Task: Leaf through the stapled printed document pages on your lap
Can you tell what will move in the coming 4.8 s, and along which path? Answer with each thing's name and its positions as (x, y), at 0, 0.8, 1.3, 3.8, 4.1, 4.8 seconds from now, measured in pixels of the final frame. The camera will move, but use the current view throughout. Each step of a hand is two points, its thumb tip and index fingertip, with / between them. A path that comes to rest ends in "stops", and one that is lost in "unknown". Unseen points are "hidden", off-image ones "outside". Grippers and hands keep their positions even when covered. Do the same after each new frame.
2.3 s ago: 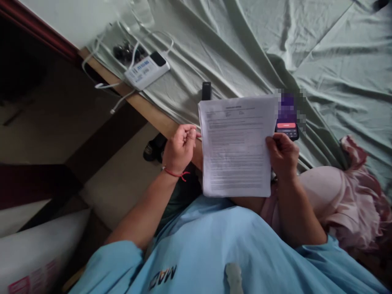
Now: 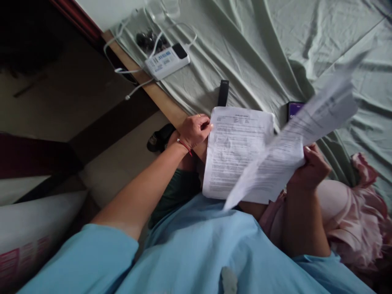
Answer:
printed sheet with round stamp: (288, 143) (247, 153) (247, 155) (292, 149) (322, 175) (308, 151)
right hand: (305, 151)/(303, 149) (277, 147)/(281, 139) (272, 147)/(279, 137) (298, 151)/(298, 146) (313, 148)/(301, 146) (300, 147)/(298, 144)

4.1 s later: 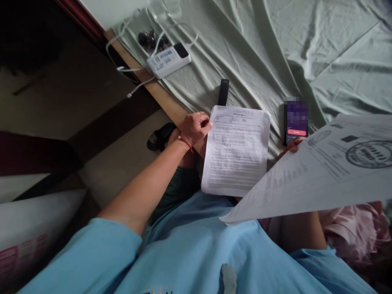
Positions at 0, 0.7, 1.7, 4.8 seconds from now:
printed sheet with round stamp: (318, 171) (305, 148) (244, 148) hidden
right hand: (310, 145)/(298, 144) (297, 144)/(296, 141) (270, 144)/(271, 139) unknown

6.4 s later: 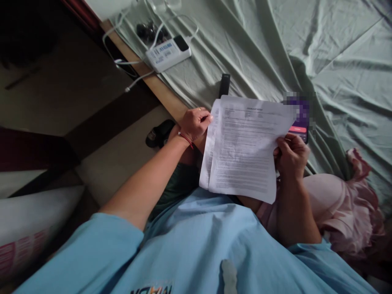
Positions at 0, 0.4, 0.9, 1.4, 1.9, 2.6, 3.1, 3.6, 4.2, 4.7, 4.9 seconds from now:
stack of printed pages: (236, 148) (236, 148) (239, 147) (241, 145) (249, 138) (275, 92) (246, 189) (254, 135) (254, 120) (247, 125) (246, 124)
printed sheet with round stamp: (247, 148) (243, 147) (242, 147) (241, 144) (250, 137) hidden hidden hidden hidden hidden hidden
left hand: (212, 117)/(208, 124) (212, 117)/(209, 124) (217, 115)/(205, 126) (218, 116)/(217, 122) (226, 125)/(229, 127) (235, 138)/(235, 139) unknown
right hand: (278, 138)/(279, 137) (274, 138)/(276, 136) (272, 136)/(271, 137) (274, 136)/(282, 127) (274, 139)/(270, 135) (283, 144)/(279, 142) (276, 150)/(272, 145) (281, 140)/(270, 143) (280, 138)/(286, 128) (237, 173)/(244, 143) (238, 172)/(243, 142)

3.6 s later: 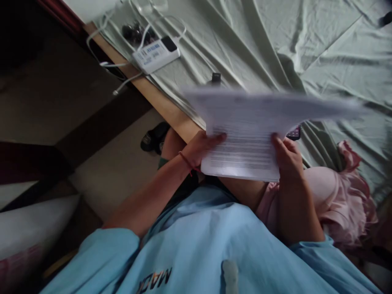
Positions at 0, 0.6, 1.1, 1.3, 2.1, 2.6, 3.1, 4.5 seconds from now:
stack of printed pages: (246, 132) (245, 117) (238, 123) (237, 122) (232, 119) (235, 117) (234, 120) (230, 150)
right hand: (273, 135)/(263, 139) (272, 134)/(277, 124) (233, 171)/(236, 141) (233, 171)/(236, 139) (229, 167)/(225, 141) (227, 165)/(222, 141) (264, 151)/(270, 141) (258, 148)/(261, 140)

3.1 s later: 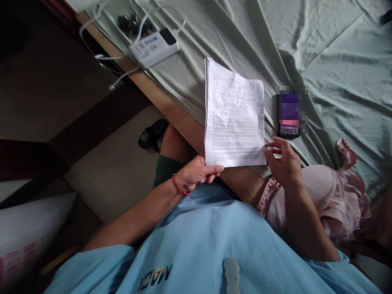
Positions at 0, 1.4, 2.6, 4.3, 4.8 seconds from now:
stack of printed pages: (235, 117) (230, 148) (241, 155) (240, 155) (240, 159)
left hand: (227, 170)/(217, 176) (205, 160)/(205, 171) (209, 139)/(213, 131) (215, 139)/(225, 143) (208, 119)/(207, 128)
right hand: (264, 149)/(271, 138) (258, 146)/(261, 137) (266, 148)/(260, 147) (270, 125)/(262, 132) (264, 129)/(257, 135)

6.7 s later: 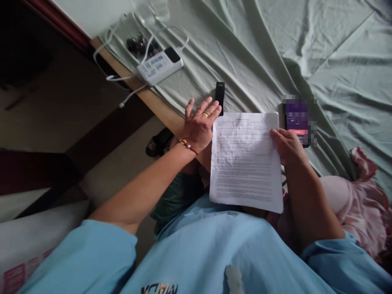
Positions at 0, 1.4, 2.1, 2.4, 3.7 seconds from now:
left hand: (213, 117)/(225, 107) (214, 131)/(210, 136) (212, 129)/(208, 135) (213, 130)/(209, 136) (212, 129)/(211, 132)
right hand: (267, 128)/(269, 137) (274, 139)/(275, 147) (269, 144)/(273, 142) (272, 141)/(276, 146) (271, 142)/(276, 144)

